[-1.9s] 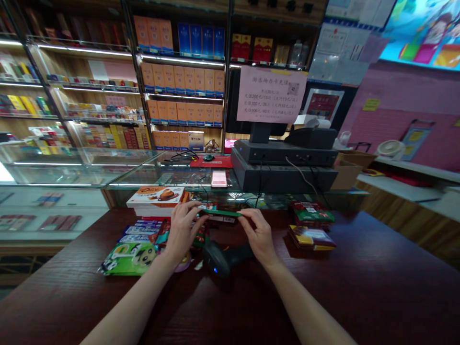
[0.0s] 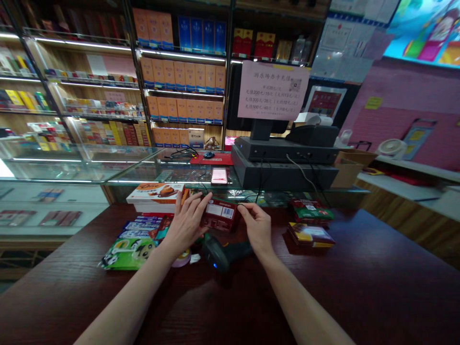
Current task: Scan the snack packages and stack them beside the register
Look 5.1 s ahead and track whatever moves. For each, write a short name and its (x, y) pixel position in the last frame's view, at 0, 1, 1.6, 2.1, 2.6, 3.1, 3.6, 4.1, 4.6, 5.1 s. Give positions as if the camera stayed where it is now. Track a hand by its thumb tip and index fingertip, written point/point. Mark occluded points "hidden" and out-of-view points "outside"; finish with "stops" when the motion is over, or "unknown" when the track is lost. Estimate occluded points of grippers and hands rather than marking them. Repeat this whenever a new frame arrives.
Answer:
green and dark red snack packet: (219, 214) (202, 205) (197, 202) stops
black handheld barcode scanner: (222, 253) (222, 253) (222, 255) (221, 252) (221, 244) (224, 232) (226, 223) (227, 221) (223, 238) (219, 252)
left hand: (208, 221)/(211, 194) (193, 214)/(192, 189) (188, 211)/(187, 188) (186, 212)/(184, 188) stops
right hand: (239, 206)/(238, 208) (235, 218)/(232, 207) (239, 269)/(224, 231) (235, 270)/(223, 238) (234, 260)/(226, 234) (235, 248)/(228, 225) (235, 239)/(231, 221) (235, 237)/(232, 221) (233, 255)/(225, 227) (232, 270)/(221, 240)

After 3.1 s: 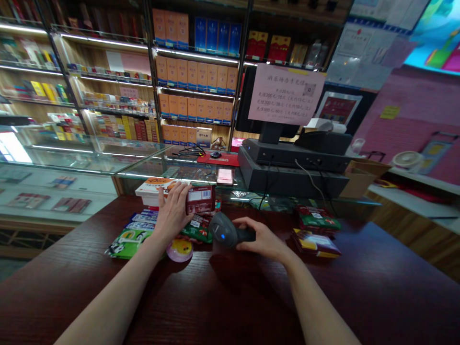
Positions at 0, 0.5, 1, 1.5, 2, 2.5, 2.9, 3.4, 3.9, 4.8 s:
green and dark red snack packet: (200, 198) (200, 199) (200, 199) (200, 198) (200, 198) (201, 199) (202, 199) (210, 203) (222, 211) (225, 214)
black handheld barcode scanner: (228, 232) (231, 223) (232, 221) (226, 238) (221, 252) stops
left hand: (190, 209)/(192, 186) (190, 209)/(192, 186) (190, 207)/(192, 185) (190, 208)/(192, 186) (190, 208)/(192, 186) (191, 209)/(193, 186) (192, 208)/(194, 185) (198, 211)/(203, 189) (208, 218)/(216, 196) (210, 220)/(217, 195)
right hand: (238, 249)/(232, 226) (239, 240)/(235, 222) (239, 238)/(236, 221) (235, 255)/(228, 227) (233, 270)/(224, 240) (233, 270)/(223, 242) (232, 255)/(226, 237) (238, 223)/(235, 215) (237, 221)/(237, 209) (237, 221)/(243, 224)

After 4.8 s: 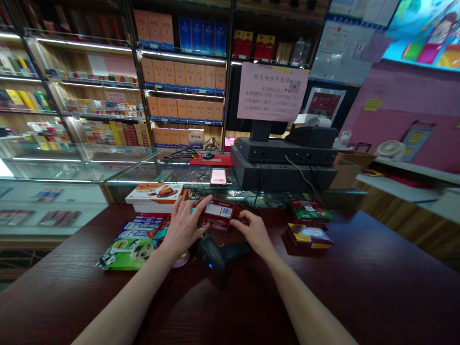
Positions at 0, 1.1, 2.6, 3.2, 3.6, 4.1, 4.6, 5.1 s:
green and dark red snack packet: (218, 215) (224, 214) (220, 210) (225, 214) (260, 215) (323, 210) (348, 204) (356, 199)
left hand: (204, 222)/(210, 196) (199, 214)/(204, 216) (198, 214)/(201, 215) (202, 215)/(205, 217) (220, 212)/(224, 214) (257, 206)/(258, 207) (279, 205)/(282, 206) (296, 204)/(296, 206)
right hand: (231, 221)/(237, 223) (240, 219)/(237, 214) (237, 223)/(233, 205) (243, 221)/(237, 204) (260, 220)/(256, 203) (294, 219)/(291, 202) (319, 216)/(314, 200) (327, 213)/(320, 202)

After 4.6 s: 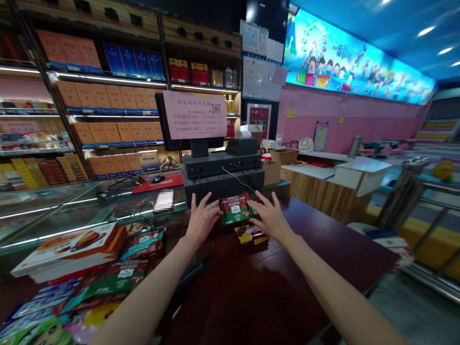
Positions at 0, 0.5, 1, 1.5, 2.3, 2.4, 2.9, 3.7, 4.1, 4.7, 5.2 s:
green and dark red snack packet: (235, 209) (248, 204) (249, 210) (245, 212) (253, 206) (253, 206) (253, 206) (249, 207) stops
left hand: (220, 216)/(222, 216) (235, 210)/(236, 212) (238, 216)/(240, 217) (235, 216)/(238, 217) (240, 208)/(242, 210) (240, 208)/(242, 210) (240, 209)/(241, 210) (223, 216)/(230, 212) (201, 222)/(207, 219) (155, 238)/(163, 233) (132, 250)/(142, 244)
right hand: (253, 215)/(247, 202) (261, 210)/(255, 202) (254, 203)/(250, 203) (252, 205)/(250, 206) (267, 202)/(265, 205) (267, 202)/(265, 204) (268, 203)/(266, 205) (258, 208)/(254, 206) (237, 217)/(233, 215) (202, 230)/(199, 229) (175, 244)/(170, 243)

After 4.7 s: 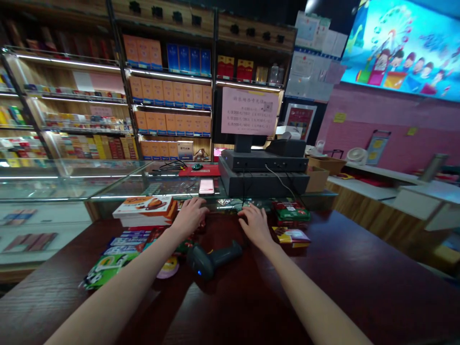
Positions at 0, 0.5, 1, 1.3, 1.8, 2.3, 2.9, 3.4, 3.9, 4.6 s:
teal and dark red snack packet: (193, 218) (193, 218) (193, 219) (195, 219) (209, 222) (215, 224) (216, 211) (211, 211) (211, 211) (209, 220)
left hand: (203, 215)/(209, 213) (185, 220)/(191, 218) (187, 223)/(188, 224) (187, 223)/(189, 222) (191, 224)/(194, 220) (200, 226)/(204, 226) (204, 222)/(207, 212) (200, 224)/(199, 207) (198, 228)/(201, 208) (196, 220)/(193, 220)
right hand: (242, 219)/(238, 217) (218, 224)/(213, 223) (203, 225)/(200, 221) (207, 227)/(200, 223) (225, 230)/(218, 226) (228, 233)/(222, 229) (230, 224)/(227, 213) (227, 224)/(224, 214) (229, 224)/(223, 217) (229, 219)/(226, 221)

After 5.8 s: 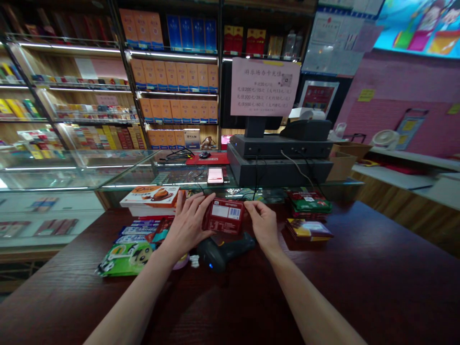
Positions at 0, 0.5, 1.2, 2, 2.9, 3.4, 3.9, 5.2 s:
black handheld barcode scanner: (219, 253) (219, 253) (219, 253) (217, 252) (225, 220) (226, 219) (223, 243) (222, 253)
teal and dark red snack packet: (225, 216) (224, 216) (203, 203) (196, 202) (195, 201) (196, 202) (195, 202) (214, 206)
left hand: (214, 226)/(214, 195) (209, 225)/(213, 198) (195, 215)/(191, 191) (189, 214)/(182, 192) (186, 215)/(183, 192) (186, 214)/(183, 191) (186, 213)/(183, 190) (202, 217)/(201, 193)
right hand: (246, 202)/(243, 208) (247, 202)/(244, 208) (237, 212)/(234, 204) (231, 266)/(219, 241) (235, 236)/(230, 217) (236, 233)/(231, 217) (236, 260)/(226, 236) (239, 211)/(236, 202)

